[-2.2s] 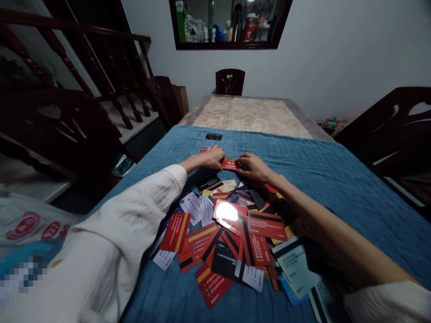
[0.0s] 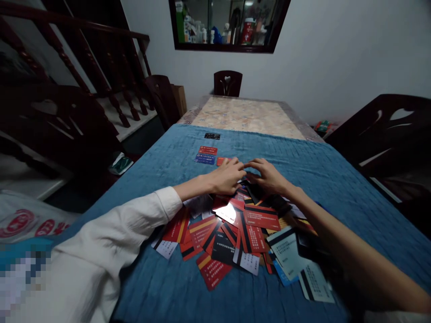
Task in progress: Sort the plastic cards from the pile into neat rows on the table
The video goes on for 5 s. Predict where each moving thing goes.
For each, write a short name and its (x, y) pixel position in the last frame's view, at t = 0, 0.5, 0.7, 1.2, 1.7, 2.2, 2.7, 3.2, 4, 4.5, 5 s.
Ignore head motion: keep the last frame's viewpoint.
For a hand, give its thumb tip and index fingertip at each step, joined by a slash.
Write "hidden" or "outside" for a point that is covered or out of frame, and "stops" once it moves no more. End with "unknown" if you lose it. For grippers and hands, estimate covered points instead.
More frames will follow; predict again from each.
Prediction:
red card with white text and black stripe: (261, 216) (261, 216) (255, 213) (250, 209) (249, 206) (248, 198) (249, 196) (248, 192) (253, 187) (241, 189) (234, 187)
left hand: (240, 186)/(243, 180) (254, 224)/(251, 212) (250, 220)/(246, 209) (242, 212)/(238, 206) (236, 210)/(247, 207) (230, 198)/(243, 202) (230, 196)/(244, 197) (230, 194)/(241, 194) (238, 193)/(245, 187) (233, 187)/(239, 184) (224, 186)/(228, 182)
right hand: (247, 174)/(240, 169) (263, 198)/(255, 195) (261, 208)/(255, 204) (260, 219)/(250, 212) (261, 214)/(251, 211) (262, 201)/(252, 202) (262, 201)/(250, 198) (262, 198)/(253, 190) (264, 181)/(254, 182) (242, 181)/(238, 181) (242, 196)/(239, 186)

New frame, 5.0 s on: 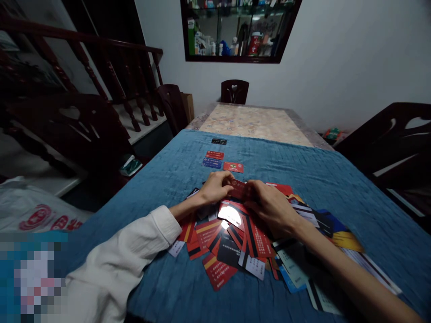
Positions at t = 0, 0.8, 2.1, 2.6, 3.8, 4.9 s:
red card with white text and black stripe: (240, 190) (231, 171) (215, 154) stops
left hand: (231, 189)/(235, 185) (222, 178)/(230, 164) (207, 156)/(210, 155) (206, 156)/(209, 157) (206, 157)/(209, 157) (208, 183)/(213, 178)
right hand: (248, 200)/(245, 190) (241, 179)/(233, 166) (223, 158)/(221, 157) (223, 159)/(220, 157) (222, 158)/(220, 158) (226, 179)/(217, 176)

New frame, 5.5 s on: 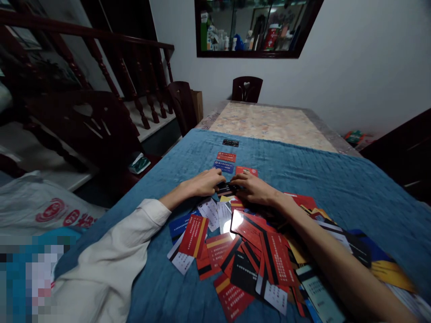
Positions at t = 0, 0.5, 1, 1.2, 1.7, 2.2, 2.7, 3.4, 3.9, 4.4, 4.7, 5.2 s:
black card with white text: (226, 188) (227, 188) (227, 182) (228, 180) (228, 180) (230, 179) (229, 172) (231, 158) (233, 143) (232, 138) (232, 140) (232, 142)
left hand: (216, 189)/(224, 186) (218, 193)/(224, 189) (214, 181)/(223, 184) (213, 180)/(224, 182) (214, 182)/(223, 183) (217, 179)/(225, 180) (217, 173)/(225, 170) (223, 164)/(231, 152) (223, 148)/(231, 139) (224, 143)/(228, 138) (224, 144)/(227, 141) (223, 146)/(226, 144)
right hand: (237, 193)/(227, 187) (233, 192)/(229, 187) (237, 187)/(230, 184) (240, 184)/(231, 181) (242, 186)/(233, 184) (242, 183)/(232, 169) (237, 182)/(231, 166) (239, 168)/(234, 154) (238, 152)/(236, 140) (238, 146)/(236, 137) (238, 146)/(235, 141) (237, 147)/(235, 143)

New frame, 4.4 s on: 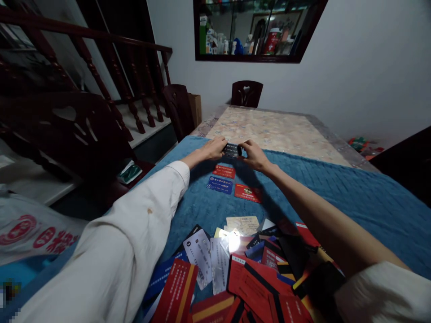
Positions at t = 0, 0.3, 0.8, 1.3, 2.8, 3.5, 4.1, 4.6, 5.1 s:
pale lavender card: (199, 257) (199, 257) (199, 257) (199, 257) (199, 257) (199, 257) (198, 244) (195, 232) (193, 219)
left hand: (222, 154)/(227, 148) (222, 155)/(226, 151) (221, 157)/(225, 154) (221, 156)/(224, 154) (207, 214)/(214, 204) (202, 250)/(205, 228) (201, 242)/(205, 224) (195, 223)/(199, 214) (188, 208)/(192, 208)
right hand: (238, 158)/(236, 148) (238, 157)/(235, 151) (237, 158)/(234, 153) (236, 158)/(234, 154) (229, 214)/(222, 210) (208, 249)/(210, 234) (207, 240)/(204, 228) (204, 236)/(205, 217) (199, 234)/(203, 214)

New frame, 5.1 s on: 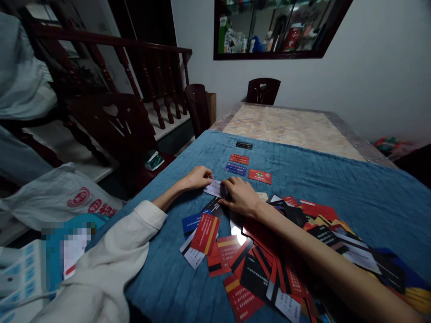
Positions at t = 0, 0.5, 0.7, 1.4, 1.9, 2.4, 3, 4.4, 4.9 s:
pale lavender card: (215, 188) (216, 187) (216, 186) (228, 180) (237, 163) (242, 151) stops
left hand: (211, 182)/(213, 183) (210, 180)/(214, 182) (212, 183)/(215, 181) (221, 188)/(225, 177) (228, 169)/(233, 162) (234, 155)/(237, 150) (234, 152)/(238, 151) stops
right hand: (219, 201)/(221, 188) (224, 197)/(222, 186) (225, 195)/(222, 185) (238, 191)/(231, 176) (245, 171)/(240, 163) (249, 159)/(247, 152) (249, 156)/(248, 151) stops

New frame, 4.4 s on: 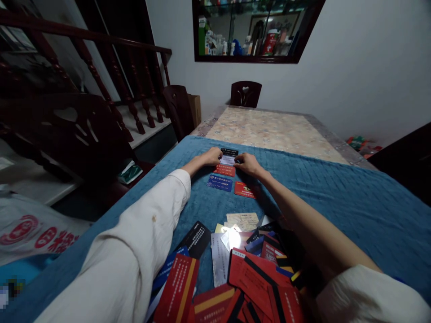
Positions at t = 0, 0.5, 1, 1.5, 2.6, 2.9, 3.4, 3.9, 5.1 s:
black card with magnetic stripe: hidden hidden (322, 277) (322, 277) (322, 277) (309, 267) (297, 265) (299, 263) (291, 242)
left hand: (217, 162)/(221, 161) (217, 162)/(221, 161) (219, 160)/(222, 159) (235, 173)/(240, 171) outside/(316, 280) (313, 299)/(300, 270) (291, 284)/(289, 268) (285, 275)/(289, 273) (269, 244)/(283, 247)
right hand: (235, 165)/(234, 162) (235, 165)/(234, 162) (248, 166)/(242, 161) (270, 188)/(260, 184) (341, 297)/(311, 259) (324, 286)/(302, 256) (313, 291)/(297, 259) (316, 282)/(295, 265) (317, 263)/(306, 245)

